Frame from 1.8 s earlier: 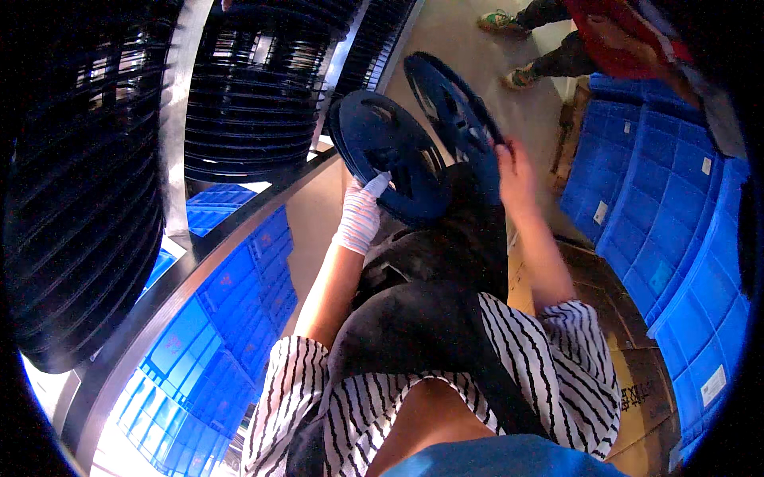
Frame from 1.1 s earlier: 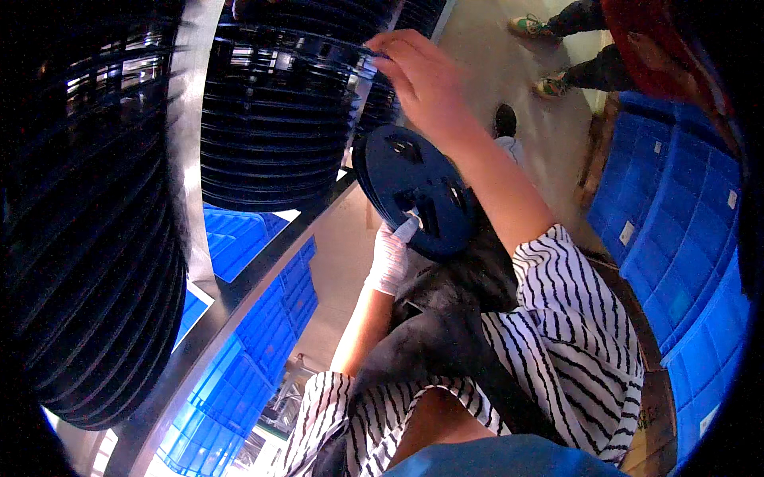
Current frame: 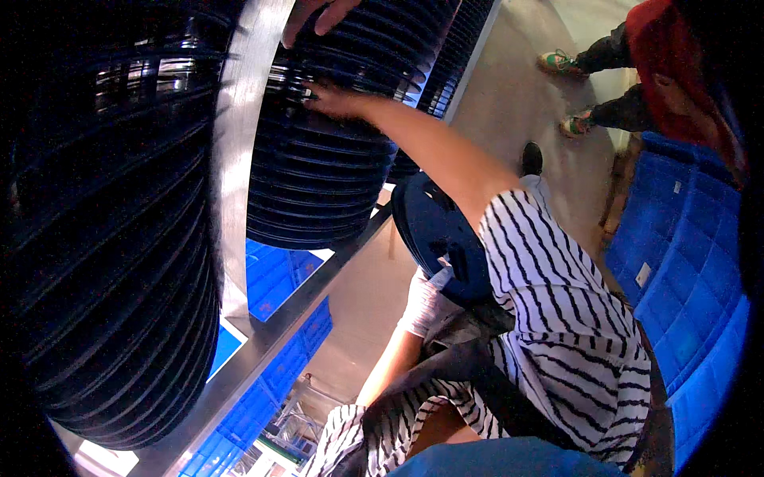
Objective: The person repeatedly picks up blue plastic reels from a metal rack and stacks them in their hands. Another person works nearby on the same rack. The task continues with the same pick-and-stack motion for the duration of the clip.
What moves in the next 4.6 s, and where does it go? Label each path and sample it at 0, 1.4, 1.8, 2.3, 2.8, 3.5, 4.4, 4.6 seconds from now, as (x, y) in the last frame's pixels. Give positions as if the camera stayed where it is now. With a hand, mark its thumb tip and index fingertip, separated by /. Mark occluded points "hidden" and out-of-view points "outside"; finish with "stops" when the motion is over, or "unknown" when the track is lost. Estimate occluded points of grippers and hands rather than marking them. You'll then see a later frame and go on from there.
stack of blue plastic reels: (442, 238) (428, 241) (441, 239) (446, 232) (446, 235) (446, 231) (453, 201) (454, 193)
blue plastic reel: hidden hidden hidden hidden (346, 84) (354, 89) (499, 282) (474, 273)
left hand: (449, 267)/(446, 261) (446, 267)/(444, 260) (455, 265)/(450, 257) (454, 260)/(446, 249) (449, 259)/(444, 248) (451, 253)/(446, 234) (456, 212)/(459, 194) (444, 217)/(450, 194)
right hand: (300, 105)/(299, 89) (304, 77)/(310, 65) (336, 100)/(331, 99) (445, 114)/(436, 111) (394, 100)/(397, 79) (408, 98)/(409, 86) (541, 384)/(543, 321) (533, 377)/(525, 324)

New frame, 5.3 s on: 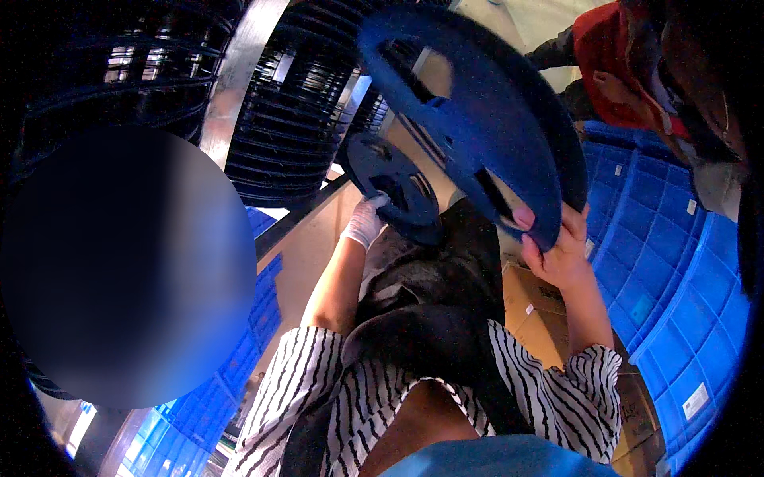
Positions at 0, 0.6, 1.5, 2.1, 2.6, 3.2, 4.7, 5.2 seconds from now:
stack of blue plastic reels: (392, 187) (387, 197) (391, 195) (390, 203) (385, 207) (372, 208) (394, 208) (395, 213)
blue plastic reel: (472, 131) (353, 65) (311, 37) (311, 40) hidden hidden hidden hidden
left hand: (386, 196)/(385, 186) (386, 212)/(381, 203) (394, 210)/(389, 203) (390, 219)/(385, 214) (386, 227)/(383, 217) (393, 233)/(391, 227) (401, 228)/(397, 219) (402, 231)/(398, 223)
right hand: (521, 236)/(519, 214) (412, 127)/(412, 114) (321, 62)/(318, 49) (364, 67)/(351, 48) (263, 86)/(259, 69) (257, 68)/(260, 57) (332, 111)/(326, 89) (311, 111)/(312, 97)

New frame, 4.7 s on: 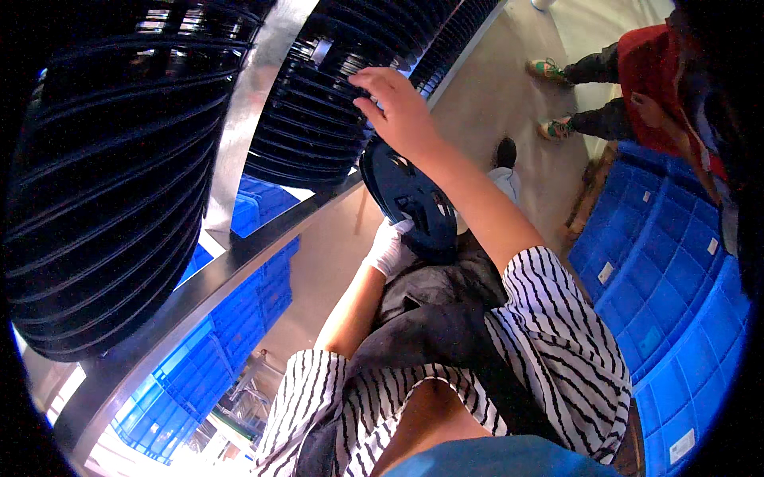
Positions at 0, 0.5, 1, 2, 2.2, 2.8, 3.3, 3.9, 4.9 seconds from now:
right hand: (359, 101)/(355, 79) (337, 97)/(339, 84) (354, 103)/(363, 96) (360, 76)/(363, 61) (330, 62)/(339, 52) (350, 113)/(338, 97) (310, 66)/(308, 43) (294, 67)/(304, 57) (453, 118)/(459, 105)

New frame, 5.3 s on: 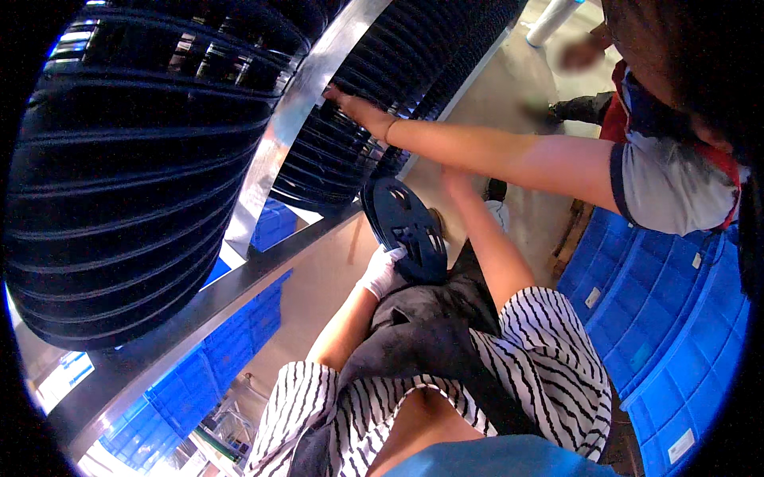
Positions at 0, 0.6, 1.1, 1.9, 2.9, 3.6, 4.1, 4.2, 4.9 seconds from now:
stack of blue plastic reels: (405, 230) (403, 228) (403, 227) (389, 239) (377, 257) (379, 262) (391, 269) stops
blue plastic reel: hidden hidden (343, 109) (353, 105) (463, 142) (379, 100) (361, 63) stops
left hand: (408, 249)/(411, 229) (408, 247)/(410, 229) (410, 246)/(409, 242) (390, 254)/(393, 241) (373, 264)/(378, 256) (374, 281)/(377, 281) (384, 294)/(385, 292) stops
right hand: (446, 148)/(451, 139) (385, 98)/(370, 94) (362, 95)/(349, 95) (379, 99)/(365, 109) (508, 176)/(510, 162) (425, 134)/(424, 119) (382, 85)/(379, 67) (365, 74)/(362, 60) (370, 76)/(382, 71)

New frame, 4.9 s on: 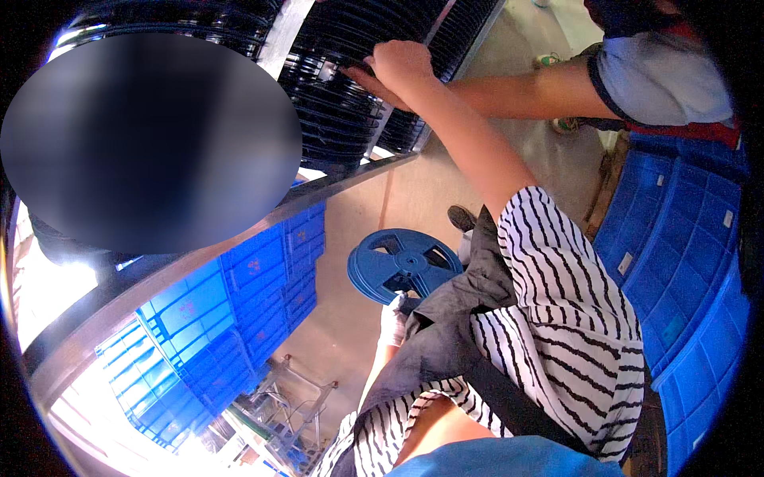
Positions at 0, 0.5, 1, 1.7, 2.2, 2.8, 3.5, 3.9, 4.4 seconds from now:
stack of blue plastic reels: (405, 266) (402, 263) (396, 256) (387, 269) (383, 265) (385, 246) (385, 230) (381, 233) (395, 245)
blue plastic reel: hidden hidden hidden (351, 62) (355, 70) (433, 139) (441, 223) (441, 225) (477, 220)
left hand: (402, 296)/(401, 293) (400, 287)/(400, 286) (397, 281)/(396, 278) (395, 278)/(394, 270) (387, 279)/(382, 274) (398, 266)/(383, 255) (408, 235)/(402, 220) (409, 238)/(399, 226) (394, 257)/(380, 239)
right hand: (365, 66)/(379, 58) (455, 215)/(446, 207) (439, 225)/(434, 218) (345, 54)/(347, 46) (337, 53)/(346, 42) (469, 147)/(478, 131) (464, 253)/(461, 238) (459, 257)/(459, 242) (503, 230)/(490, 227)

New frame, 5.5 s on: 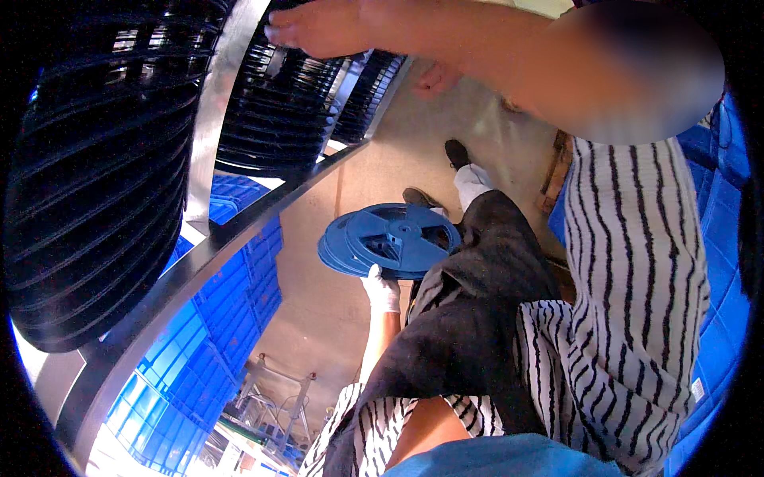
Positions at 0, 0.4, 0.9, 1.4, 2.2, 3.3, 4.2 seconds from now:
stack of blue plastic reels: (376, 244) (373, 241) (372, 242) (364, 239) (356, 235) (371, 234) (374, 232)
blue plastic reel: (286, 30) (290, 12) hidden hidden hidden hidden hidden
blue plastic reel: (402, 236) (401, 233) (397, 234) (392, 233) (383, 224) (393, 207) (436, 190)
left hand: (379, 262)/(365, 247) (378, 262)/(366, 244) (376, 260)/(365, 242) (371, 260)/(355, 239) (367, 253)/(347, 234) (367, 252)/(355, 237) (371, 246)/(353, 238)
right hand: (317, 45)/(312, 34) (286, 29)/(280, 19) (368, 167)/(358, 133) (444, 198)/(436, 180) (398, 260)/(394, 235) (460, 200)/(453, 200) (500, 203)/(492, 201)

